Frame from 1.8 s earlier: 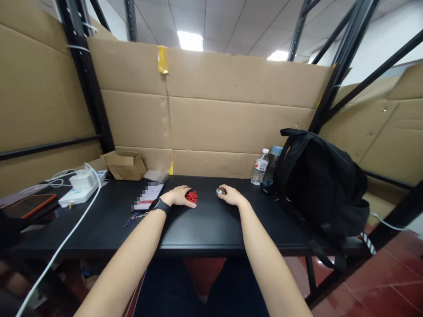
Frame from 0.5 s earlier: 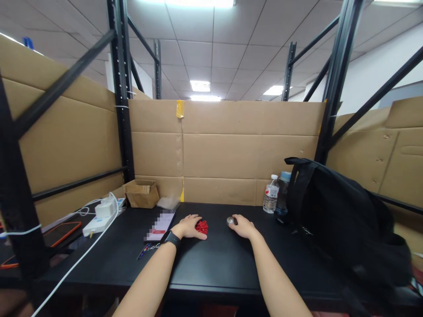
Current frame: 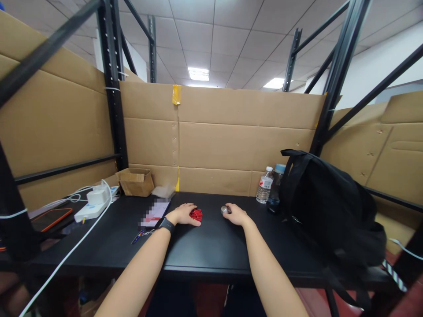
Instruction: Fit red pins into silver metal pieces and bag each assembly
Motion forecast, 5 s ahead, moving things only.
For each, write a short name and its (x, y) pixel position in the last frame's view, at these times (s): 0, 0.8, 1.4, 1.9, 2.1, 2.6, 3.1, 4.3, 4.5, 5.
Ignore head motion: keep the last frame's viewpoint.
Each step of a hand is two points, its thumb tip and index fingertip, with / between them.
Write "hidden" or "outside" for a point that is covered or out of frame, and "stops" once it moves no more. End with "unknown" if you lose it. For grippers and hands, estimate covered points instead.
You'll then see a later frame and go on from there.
silver metal disc: (225, 210) (225, 210) (225, 210) (225, 210) (224, 209) (224, 207) (222, 203) (208, 201) (208, 202) (210, 205)
red pin: hidden hidden hidden hidden hidden hidden (204, 211) (206, 201) (206, 202) (212, 205)
left hand: (199, 226)/(197, 207) (199, 225)/(196, 207) (199, 225)/(197, 208) (198, 222)/(200, 207) (198, 221)/(199, 214) (201, 215)/(199, 215) (203, 211)/(202, 212) (207, 203)/(207, 203) (207, 203)/(207, 203) (209, 206)/(209, 206)
right hand: (224, 215)/(225, 206) (222, 219)/(228, 210) (225, 218)/(234, 208) (223, 216)/(226, 204) (224, 213)/(222, 205) (225, 213)/(222, 205) (223, 207)/(221, 199) (208, 209)/(209, 197) (208, 210)/(210, 198) (212, 204)/(211, 207)

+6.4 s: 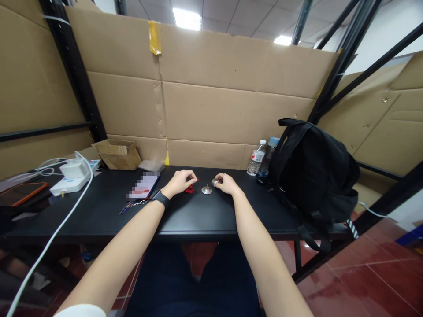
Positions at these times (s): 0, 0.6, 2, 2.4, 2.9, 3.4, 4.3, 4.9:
silver metal disc: (215, 181) (211, 173) (200, 175) (201, 177) (203, 176) (212, 176) (227, 182) hidden
red pin: (196, 180) (195, 175) (199, 175) (202, 177) (205, 176) (215, 175) hidden hidden
left hand: (197, 180)/(196, 181) (196, 176)/(197, 177) (198, 176)/(199, 177) (200, 177)/(200, 178) (195, 179)/(197, 176) (191, 178)/(193, 178) (190, 191)/(192, 190) (191, 191)/(191, 191)
right hand: (215, 185)/(215, 181) (211, 178)/(212, 172) (199, 180)/(203, 177) (202, 178)/(203, 180) (205, 176)/(206, 179) (218, 174)/(218, 177) (229, 176)/(229, 179) (217, 185)/(214, 179)

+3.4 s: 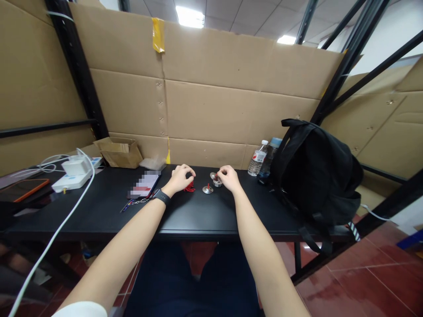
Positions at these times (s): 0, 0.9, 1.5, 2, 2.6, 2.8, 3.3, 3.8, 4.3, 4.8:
silver metal disc: (213, 175) (228, 181) hidden hidden hidden hidden hidden (228, 184) stops
silver metal disc: hidden (217, 181) (217, 181) (217, 181) (217, 180) (217, 180) (211, 174) (200, 171) stops
red pin: (216, 174) hidden hidden hidden hidden hidden hidden (229, 180) stops
left hand: (193, 177)/(194, 177) (190, 190)/(193, 189) (192, 190)/(192, 190) (192, 190)/(191, 191) (195, 178)/(196, 179) (196, 179)/(196, 180) (197, 173)/(196, 174) stops
right hand: (219, 173)/(219, 176) (230, 176)/(230, 179) (218, 185)/(215, 179) (218, 184)/(215, 177) (216, 184)/(215, 177) (217, 183)/(215, 176) (211, 179)/(212, 167) (198, 177)/(204, 167) stops

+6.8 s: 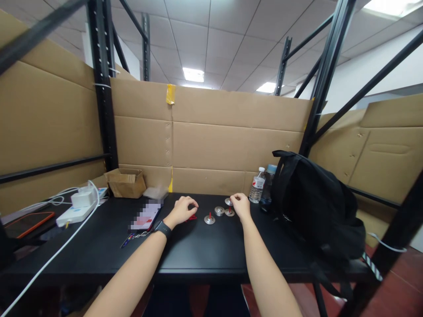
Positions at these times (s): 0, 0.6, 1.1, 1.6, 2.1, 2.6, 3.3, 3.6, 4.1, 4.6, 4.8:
silver metal disc: (210, 219) (210, 219) (210, 219) (210, 219) (210, 219) (209, 222) (204, 203) (205, 202) (209, 200) stops
silver metal disc: (229, 202) (225, 207) (235, 206) (239, 211) hidden hidden (242, 212) stops
red pin: (210, 215) (210, 215) (210, 215) (210, 215) hidden hidden (202, 203) (203, 203) (205, 201) stops
red pin: (231, 199) (227, 204) hidden hidden hidden hidden (242, 209) stops
left hand: (196, 209)/(197, 208) (198, 214)/(201, 212) (194, 212)/(197, 210) (185, 205)/(186, 201) (208, 218)/(212, 221) (208, 219)/(209, 223) (202, 202)/(202, 202) (202, 203)/(202, 204) (165, 193)/(157, 187) (157, 192)/(150, 189) (151, 190)/(147, 186)
right hand: (232, 197)/(231, 201) (228, 202)/(228, 206) (238, 201)/(237, 204) (242, 203)/(242, 204) (229, 213)/(226, 211) (233, 212)/(231, 211) (206, 201)/(208, 203) (206, 204)/(206, 196) (208, 202)/(209, 196) stops

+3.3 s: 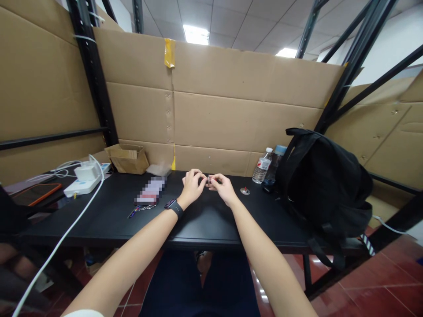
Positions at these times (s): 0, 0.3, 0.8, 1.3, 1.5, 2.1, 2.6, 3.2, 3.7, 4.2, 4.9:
silver metal disc: (208, 180) (209, 180) (214, 178) (213, 179) (215, 178) (225, 174) (218, 182) (221, 190) (217, 193) (210, 196) (210, 192)
red pin: (206, 180) (206, 181) (209, 179) (209, 180) (211, 179) (221, 176) hidden hidden hidden hidden hidden
small clear plastic bag: hidden hidden (162, 165) (160, 169) (160, 167) (208, 185) (213, 194) (210, 194) (208, 193) (210, 198) (210, 192)
left hand: (206, 179)/(206, 180) (206, 181)/(206, 182) (168, 170)/(160, 163) (160, 169)/(153, 165) (154, 167)/(150, 162) (200, 185)/(208, 180) (210, 206)/(214, 205) (207, 210)/(214, 209) (207, 211)/(214, 208) (206, 208)/(212, 209) (204, 193)/(204, 193)
right hand: (210, 179)/(211, 181) (210, 182)/(210, 175) (212, 180)/(213, 174) (213, 181)/(213, 175) (214, 180)/(215, 173) (221, 176)/(224, 169) (217, 188)/(219, 180) (219, 208)/(219, 202) (217, 204)/(215, 195) (211, 193)/(213, 186) (216, 193)/(215, 193)

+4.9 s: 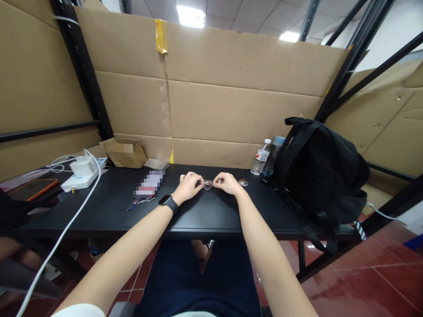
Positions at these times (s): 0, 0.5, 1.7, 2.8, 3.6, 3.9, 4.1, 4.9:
silver metal disc: (208, 184) (208, 183) (209, 182) (208, 178) (186, 169) (189, 168) (189, 167) (182, 166)
small clear plastic bag: (208, 184) (208, 183) (209, 183) (208, 178) (187, 169) (189, 168) (188, 167) (177, 165)
left hand: (202, 185)/(202, 186) (201, 182)/(202, 174) (203, 184)/(205, 182) (204, 178)/(202, 176) (186, 171)/(182, 169) (186, 168)/(188, 165) (191, 170)/(191, 171) (194, 179)/(194, 179)
right hand: (214, 185)/(214, 185) (217, 182)/(214, 175) (213, 180)/(212, 182) (212, 180)/(213, 174) (215, 174)/(215, 172) (214, 175)/(214, 173) (214, 175)/(214, 174) (220, 182)/(219, 174)

